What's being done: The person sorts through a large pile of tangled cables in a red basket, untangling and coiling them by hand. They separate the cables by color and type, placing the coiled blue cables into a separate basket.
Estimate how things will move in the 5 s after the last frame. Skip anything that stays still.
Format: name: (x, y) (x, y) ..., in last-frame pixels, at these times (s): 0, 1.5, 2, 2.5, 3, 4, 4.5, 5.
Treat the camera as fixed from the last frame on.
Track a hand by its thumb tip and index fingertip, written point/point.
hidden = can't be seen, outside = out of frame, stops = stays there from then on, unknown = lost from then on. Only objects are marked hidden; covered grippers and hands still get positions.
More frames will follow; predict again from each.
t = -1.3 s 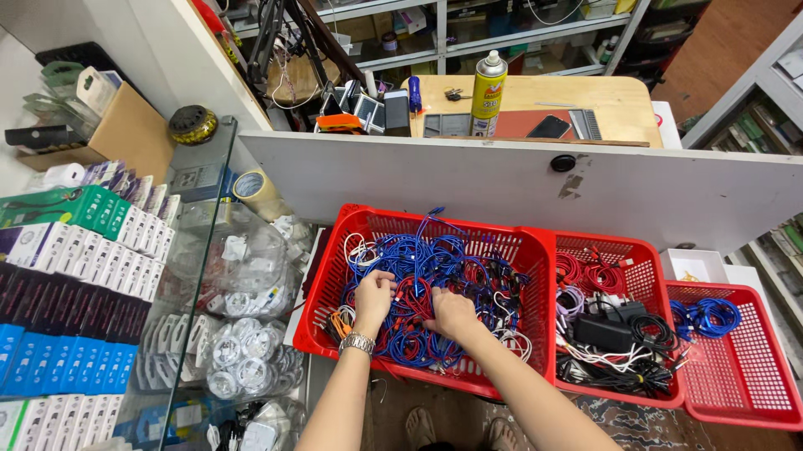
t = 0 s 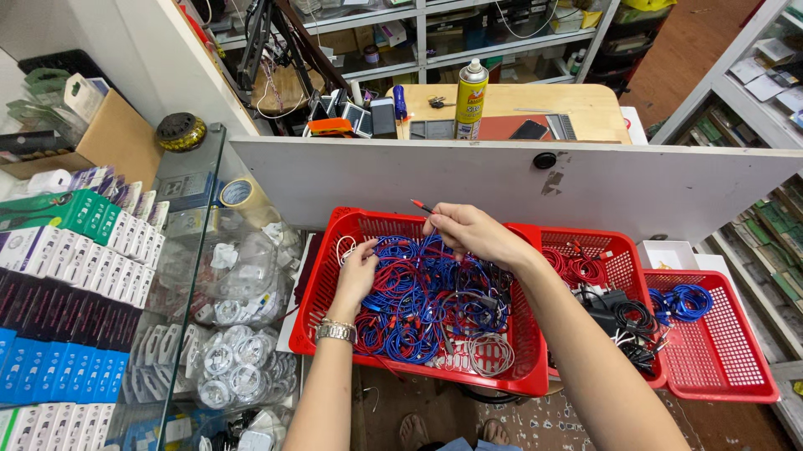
red charging cable: (399, 261) (418, 253) (405, 244) (406, 249) (429, 233) (415, 195) (323, 198) (392, 223)
left hand: (376, 256)/(374, 238) (408, 226)/(416, 238) (381, 230)/(380, 245) (400, 218)/(404, 235) (418, 221)/(442, 231) (444, 245)/(452, 228) (339, 180)/(366, 190) (397, 214)/(409, 231)
right hand: (434, 221)/(431, 241) (447, 271)/(447, 262) (479, 223)/(479, 233) (423, 246)/(423, 258) (464, 234)/(469, 240) (448, 171)/(430, 174) (439, 237)/(433, 248) (474, 250)/(469, 266)

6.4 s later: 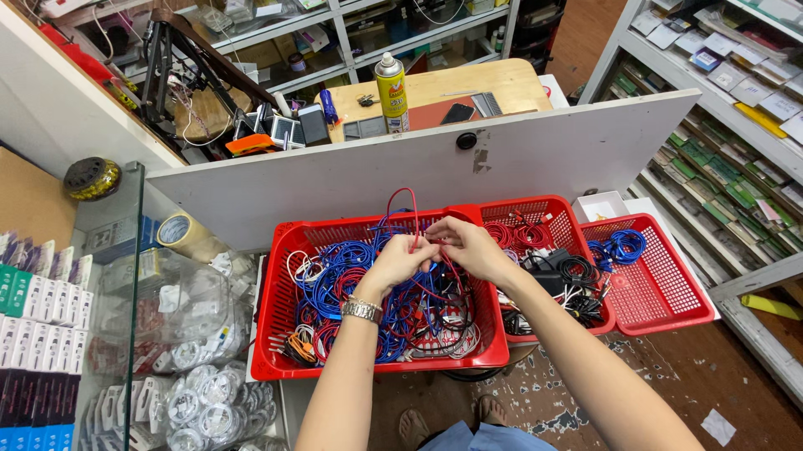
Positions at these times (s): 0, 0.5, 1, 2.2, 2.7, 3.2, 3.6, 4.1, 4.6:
red charging cable: (412, 228) (403, 240) (430, 261) (413, 237) (384, 231) (342, 241) (379, 254) (365, 258) (343, 258)
left hand: (439, 249)/(439, 261) (409, 242)/(410, 253) (416, 226)/(417, 236) (393, 242)/(394, 262) (360, 239)/(377, 240) (346, 228)/(355, 213) (364, 247)/(393, 262) (378, 259)/(375, 274) (315, 235)/(326, 250)
right hand: (445, 249)/(434, 233) (479, 229)/(463, 215) (508, 286)/(493, 266) (450, 207)/(446, 212) (432, 214)/(432, 220) (362, 313)/(357, 319) (394, 222)/(396, 229) (400, 258)/(402, 270) (434, 272)/(434, 271)

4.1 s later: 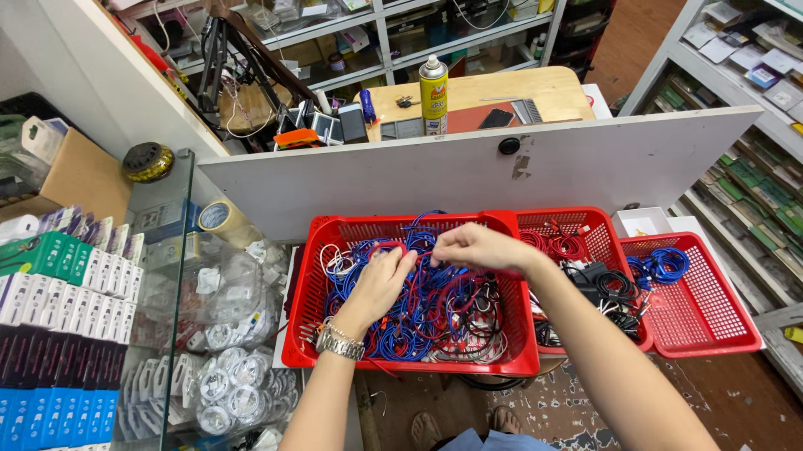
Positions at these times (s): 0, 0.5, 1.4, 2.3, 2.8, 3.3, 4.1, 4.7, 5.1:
red charging cable: (401, 254) (379, 252) (397, 235) (440, 261) (429, 213) (371, 264) (406, 232) (384, 269) (387, 247)
left hand: (415, 256)/(409, 270) (355, 228)/(366, 243) (408, 235)/(403, 231) (452, 280)/(440, 284) (408, 218)/(412, 225) (376, 258)/(373, 272) (416, 228)/(418, 234) (377, 266)/(368, 287) (382, 228)/(394, 226)
right hand: (436, 256)/(437, 269) (467, 274)/(466, 273) (477, 238)/(460, 255) (487, 202)/(484, 207) (457, 299)/(458, 314) (597, 221)/(600, 219) (436, 289)/(423, 276) (477, 251)/(464, 254) (413, 303)/(404, 315)

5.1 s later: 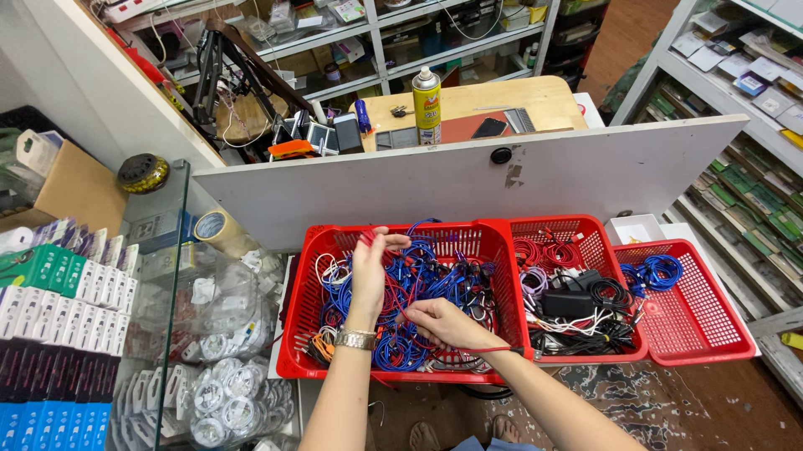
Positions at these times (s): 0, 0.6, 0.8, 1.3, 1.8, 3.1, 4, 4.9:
red charging cable: (381, 257) (414, 295) (403, 260) (414, 278) (428, 281) (489, 267) (561, 239) (559, 250)
left hand: (376, 238)/(388, 236) (397, 276)/(402, 297) (385, 246)/(396, 246) (409, 258)/(421, 286) (427, 274)/(427, 266) (483, 253)/(485, 261) (554, 249)/(546, 230) (417, 277)/(426, 283)
right hand: (407, 313)/(399, 325) (454, 285)/(452, 279) (429, 278)/(424, 273) (421, 273)/(422, 274) (436, 268)/(427, 262) (501, 256)/(483, 257) (569, 241)/(571, 231) (470, 330)/(469, 321)

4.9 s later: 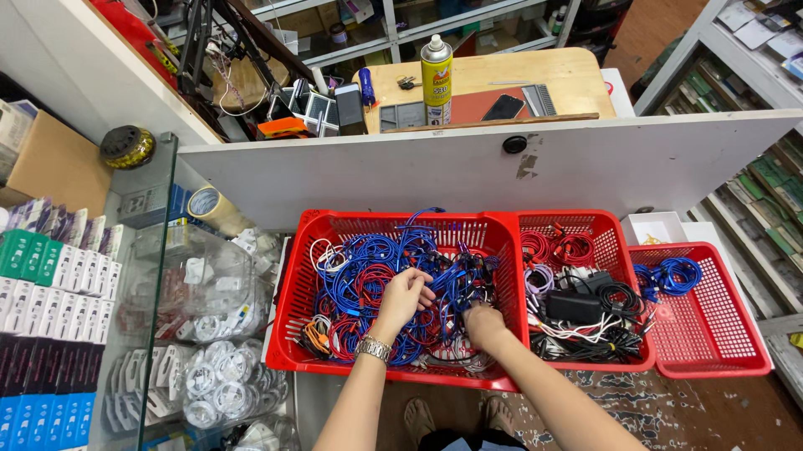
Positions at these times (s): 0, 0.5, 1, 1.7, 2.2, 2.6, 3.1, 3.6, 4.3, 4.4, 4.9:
black charging cable: (467, 326) (467, 326) (465, 343) (453, 262) (438, 237) (318, 214) (410, 242) (459, 204) (433, 259) (427, 262) (396, 266)
coiled silver-white cable: (472, 351) (450, 303) (487, 357) stops
left hand: (420, 277)/(429, 282) (423, 276)/(431, 287) (421, 284)/(429, 291) (411, 255)/(428, 269) (463, 274)/(463, 270) (337, 227)/(359, 233) (429, 264)/(431, 259) (345, 254)/(354, 255) (415, 260)/(425, 281) (405, 253)/(416, 272) (364, 238)/(374, 241)
right hand: (474, 329)/(473, 318) (472, 282)/(473, 262) (472, 371)/(468, 348) (474, 243)/(473, 258) (449, 213)/(434, 211) (446, 289)/(443, 288) (430, 235)/(419, 235) (564, 182)/(550, 178) (466, 277)/(454, 257) (435, 288)/(428, 285) (413, 337)/(415, 335)

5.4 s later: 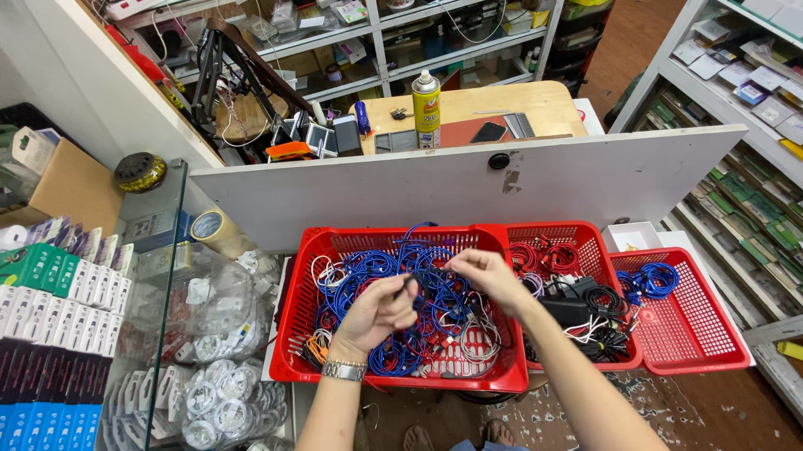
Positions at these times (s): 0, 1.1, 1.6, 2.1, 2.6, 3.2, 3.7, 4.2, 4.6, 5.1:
black charging cable: (417, 278) (373, 275) (427, 286) (427, 263) (438, 281) (387, 256) (388, 276) (358, 243) (409, 266) (403, 255)
left hand: (400, 271)/(413, 289) (327, 246)/(337, 247) (427, 276)/(419, 285) (427, 273)/(428, 287) (426, 274)/(427, 292) (360, 239)/(371, 228) (387, 294)/(374, 281) (337, 231)/(349, 240) (401, 267)/(404, 285) (400, 241)/(413, 246)
right hand: (451, 265)/(444, 272) (455, 290)/(444, 295) (445, 283)/(435, 299) (464, 271)/(475, 275) (490, 303)/(485, 274) (430, 317)/(426, 319) (488, 272)/(484, 279) (463, 280)/(466, 279) (457, 243)/(451, 262) (426, 301)/(426, 305)

